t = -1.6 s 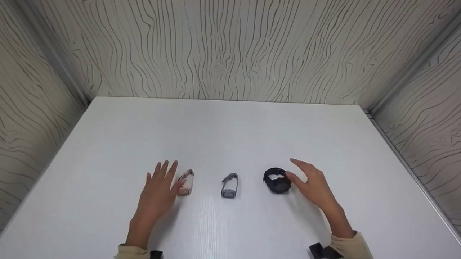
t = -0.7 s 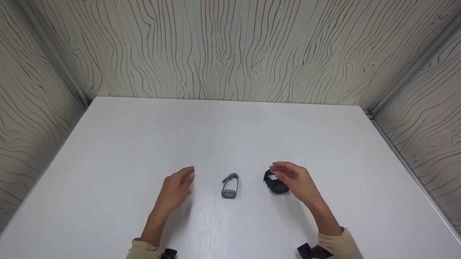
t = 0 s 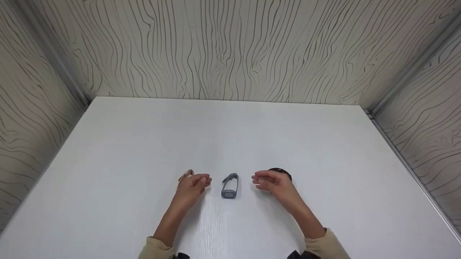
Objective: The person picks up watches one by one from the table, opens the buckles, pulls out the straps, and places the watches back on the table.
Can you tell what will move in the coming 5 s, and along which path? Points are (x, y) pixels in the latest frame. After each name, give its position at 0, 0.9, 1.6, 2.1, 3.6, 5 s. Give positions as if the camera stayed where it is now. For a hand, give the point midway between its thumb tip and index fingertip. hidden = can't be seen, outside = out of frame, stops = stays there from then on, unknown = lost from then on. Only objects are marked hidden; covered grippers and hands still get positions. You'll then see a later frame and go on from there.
left hand: (213, 184) (222, 191) (225, 194) (226, 197) (233, 191) (238, 191)
right hand: (262, 185) (249, 195) (247, 196) (246, 197) (248, 187) (249, 189)

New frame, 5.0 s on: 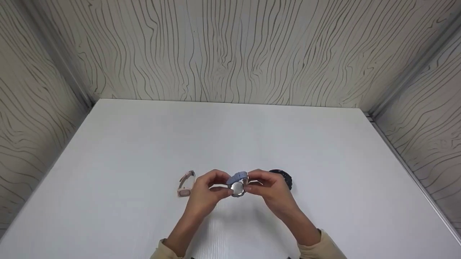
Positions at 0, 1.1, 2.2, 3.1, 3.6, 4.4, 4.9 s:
left hand: (239, 191) (243, 189) (244, 190) (246, 190) stops

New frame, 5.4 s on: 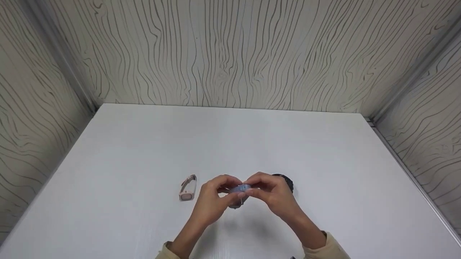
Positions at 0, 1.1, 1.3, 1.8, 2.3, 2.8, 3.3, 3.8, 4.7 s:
left hand: (248, 194) (245, 195) (245, 195) (245, 196) (246, 195) (244, 195) (241, 197) (239, 197) (248, 196)

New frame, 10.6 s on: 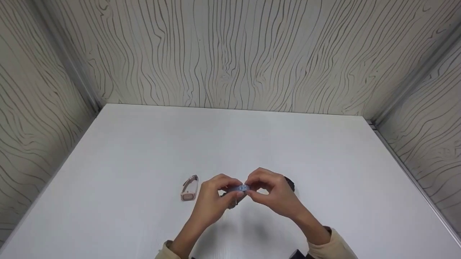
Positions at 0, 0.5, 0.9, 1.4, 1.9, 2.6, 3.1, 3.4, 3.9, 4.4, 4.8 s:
right hand: (251, 195) (251, 196) (252, 194) (253, 193) (251, 197) (254, 192) (252, 196) (252, 194) (253, 192) (257, 188) (259, 189)

